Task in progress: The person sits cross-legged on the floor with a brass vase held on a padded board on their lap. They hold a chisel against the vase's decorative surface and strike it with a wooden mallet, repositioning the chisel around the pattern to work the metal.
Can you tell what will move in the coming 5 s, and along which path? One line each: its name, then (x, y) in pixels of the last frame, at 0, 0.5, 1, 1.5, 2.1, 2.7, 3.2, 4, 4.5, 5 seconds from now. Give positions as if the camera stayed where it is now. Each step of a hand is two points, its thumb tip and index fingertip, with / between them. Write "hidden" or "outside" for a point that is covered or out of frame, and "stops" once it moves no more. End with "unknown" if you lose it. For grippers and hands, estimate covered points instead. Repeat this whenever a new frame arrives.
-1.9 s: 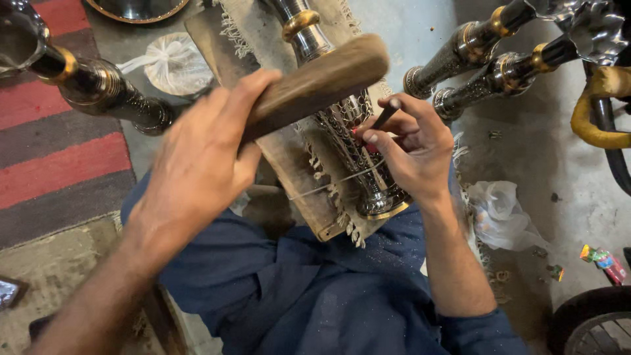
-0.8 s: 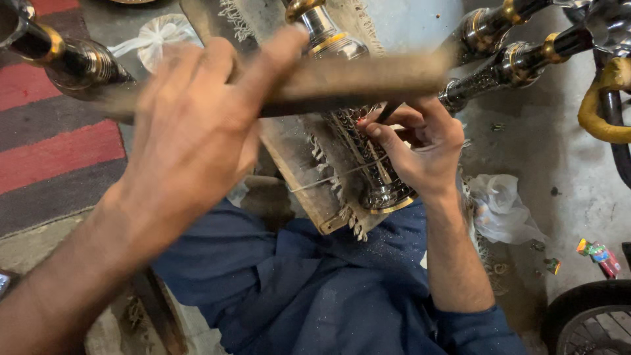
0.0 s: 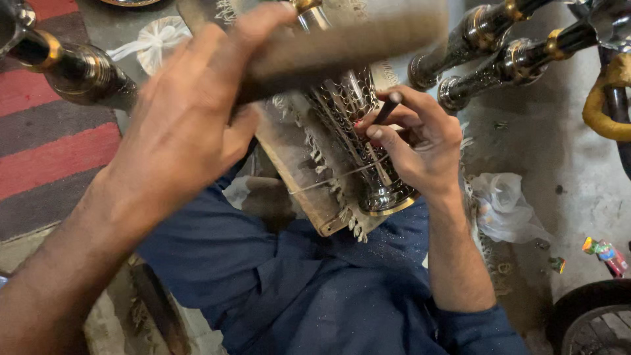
wooden mallet stick: (291, 64) (247, 78) (267, 44) (224, 71) (262, 203) (257, 211) (257, 211) (254, 194) (266, 112) (257, 56)
small metal chisel: (382, 114) (379, 113) (379, 107) (375, 106) (440, 58) (433, 65) (390, 73) (378, 90) stops
engraved black and brass vase: (343, 99) (343, 99) (343, 99) (343, 99) (343, 99) (336, 81) (334, 79) (339, 88) stops
left hand: (233, 88)/(290, 21) (225, 85)/(288, 23) (247, 103)/outside (216, 85)/(269, 22) (270, 223)/(250, 176) (368, 202)/(408, 179) (385, 192)/(404, 165) (263, 223)/(245, 194) (250, 158)/(250, 97) (253, 59)/outside
right hand: (375, 126)/(383, 89) (373, 126)/(385, 84) (372, 122)/(378, 86) (368, 122)/(377, 84) (410, 49)/(430, 39) (429, 72)/(425, 60) (385, 90)/(384, 54) (365, 104)/(375, 69) (364, 103)/(382, 66) (364, 108)/(381, 79)

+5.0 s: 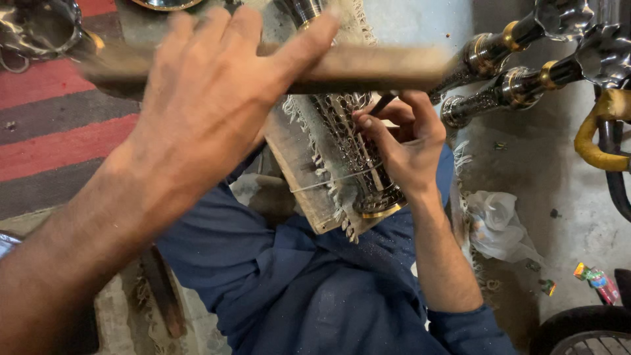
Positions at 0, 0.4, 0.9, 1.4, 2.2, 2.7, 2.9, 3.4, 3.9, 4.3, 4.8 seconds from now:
wooden mallet stick: (271, 69) (286, 65) (258, 70) (303, 52) (298, 43) (251, 100) (259, 114) (275, 80) (285, 82) (264, 93) (264, 94)
left hand: (268, 70)/(324, 14) (252, 107)/(290, 18) (256, 70)/(312, 19) (273, 91)/(301, 15) (260, 86)/(288, 16) (288, 143)/(273, 91) (295, 150)/(279, 106) (252, 106)/(277, 37) (262, 125)/(269, 52) (249, 97)/(293, 44) (241, 102)/(290, 46)

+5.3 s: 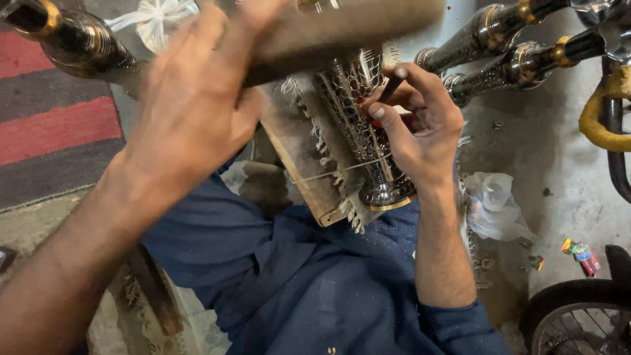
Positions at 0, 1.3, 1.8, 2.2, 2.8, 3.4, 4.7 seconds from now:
wooden mallet stick: (286, 49) (259, 73) (272, 79) (279, 75) (276, 66) (258, 85) (264, 118)
small metal chisel: (387, 92) (383, 97) (387, 98) (387, 97) (384, 98) (387, 95) (372, 98)
left hand: (255, 86)/outside (257, 114)/(253, 35) (250, 108)/(264, 39) (250, 105)/(270, 34) (259, 104)/(267, 23) (293, 129)/(270, 65) (264, 156)/(247, 110)
right hand: (377, 105)/(395, 73) (378, 109)/(388, 73) (383, 107)/(393, 69) (381, 109)/(391, 71) (379, 109)/(384, 80) (383, 111)/(388, 73) (372, 113)/(370, 75)

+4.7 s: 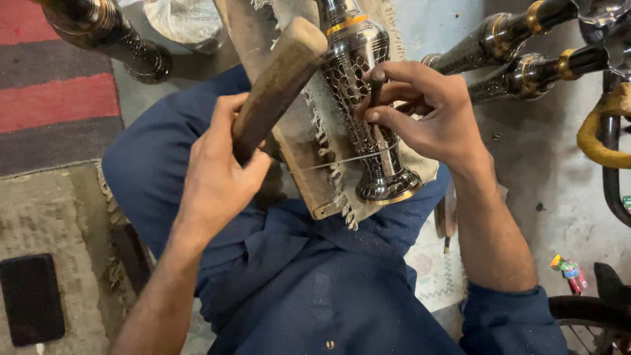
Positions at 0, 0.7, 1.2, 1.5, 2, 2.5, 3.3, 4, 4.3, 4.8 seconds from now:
wooden mallet stick: (264, 106) (262, 98) (258, 78) (260, 90) (237, 72) (250, 90) (214, 103) (251, 106) (238, 104) (240, 109)
small metal chisel: (375, 96) (370, 98) (367, 95) (366, 97) (364, 98) (365, 102) (364, 98) (346, 101) stops
left hand: (262, 145)/(249, 96) (234, 122)/(264, 55) (250, 122)/(239, 42) (225, 112)/(258, 49) (246, 116)/(243, 43) (260, 135)/(243, 83) (271, 155)/(252, 120) (244, 159)/(246, 93) (239, 142)/(225, 67) (222, 146)/(233, 80)
right hand: (373, 111)/(374, 72) (367, 114)/(370, 68) (367, 113)/(366, 72) (364, 114)/(364, 70) (365, 116)/(364, 74) (364, 118)/(363, 77) (366, 117)/(359, 79) (352, 119)/(343, 78) stops

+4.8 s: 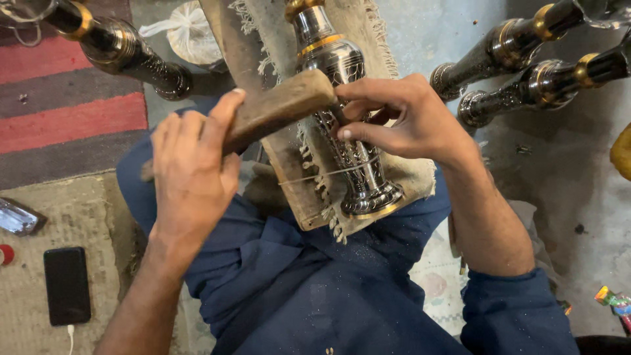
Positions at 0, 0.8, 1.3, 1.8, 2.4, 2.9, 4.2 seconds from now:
wooden mallet stick: (242, 123) (241, 129) (193, 117) (237, 152) (224, 141) (225, 126) (230, 131)
small metal chisel: (340, 116) (337, 120) (339, 121) (333, 132) (338, 124) stops
left hand: (228, 156)/(232, 97) (222, 157)/(232, 94) (257, 153)/(226, 101) (226, 172)/(224, 127) (232, 175)/(213, 139) (230, 159)/(202, 94) (208, 161)/(217, 96)
right hand: (347, 133)/(337, 93) (345, 137)/(330, 97) (345, 138)/(333, 101) (345, 145)/(324, 118) (347, 140)/(331, 102) (343, 140)/(326, 103) (344, 139)/(326, 106)

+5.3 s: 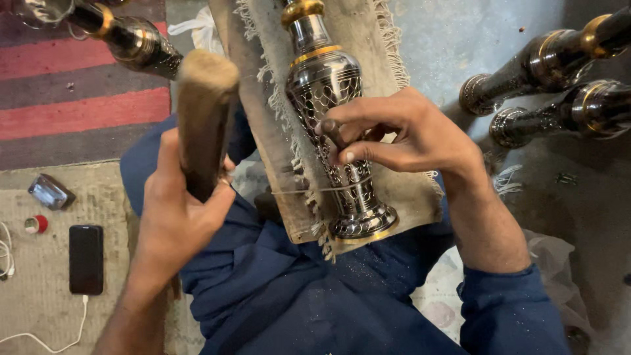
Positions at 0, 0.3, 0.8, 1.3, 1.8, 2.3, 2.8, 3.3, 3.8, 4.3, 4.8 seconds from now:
wooden mallet stick: (204, 138) (221, 157) (225, 178) (240, 207) (240, 207) (264, 197) (262, 105) (233, 86) (256, 76) (249, 82) (243, 78)
small metal chisel: (337, 140) (334, 150) (431, 92) (452, 135) (442, 143) (398, 133) (405, 125) (400, 125) (398, 126) (393, 129) (383, 131)
engraved black and brass vase: (326, 99) (326, 99) (326, 99) (320, 98) (328, 100) (308, 114) stops
left hand: (231, 175)/(206, 129) (209, 155)/(207, 111) (235, 208)/(222, 166) (384, 242)/(395, 227) (410, 244)/(423, 233) (272, 220)/(268, 189) (256, 142)/(270, 74) (247, 109)/(278, 37) (248, 104)/(270, 33) (248, 91)/(271, 29) (253, 106)/(277, 33)
right hand: (349, 159)/(330, 121) (347, 165)/(321, 131) (421, 105)/(435, 77) (445, 140)/(468, 111) (430, 151)/(446, 122) (390, 144)/(400, 103) (396, 137)/(414, 103) (390, 136)/(412, 98) (387, 135)/(407, 99) (387, 137)/(400, 103) (380, 142)/(389, 99)

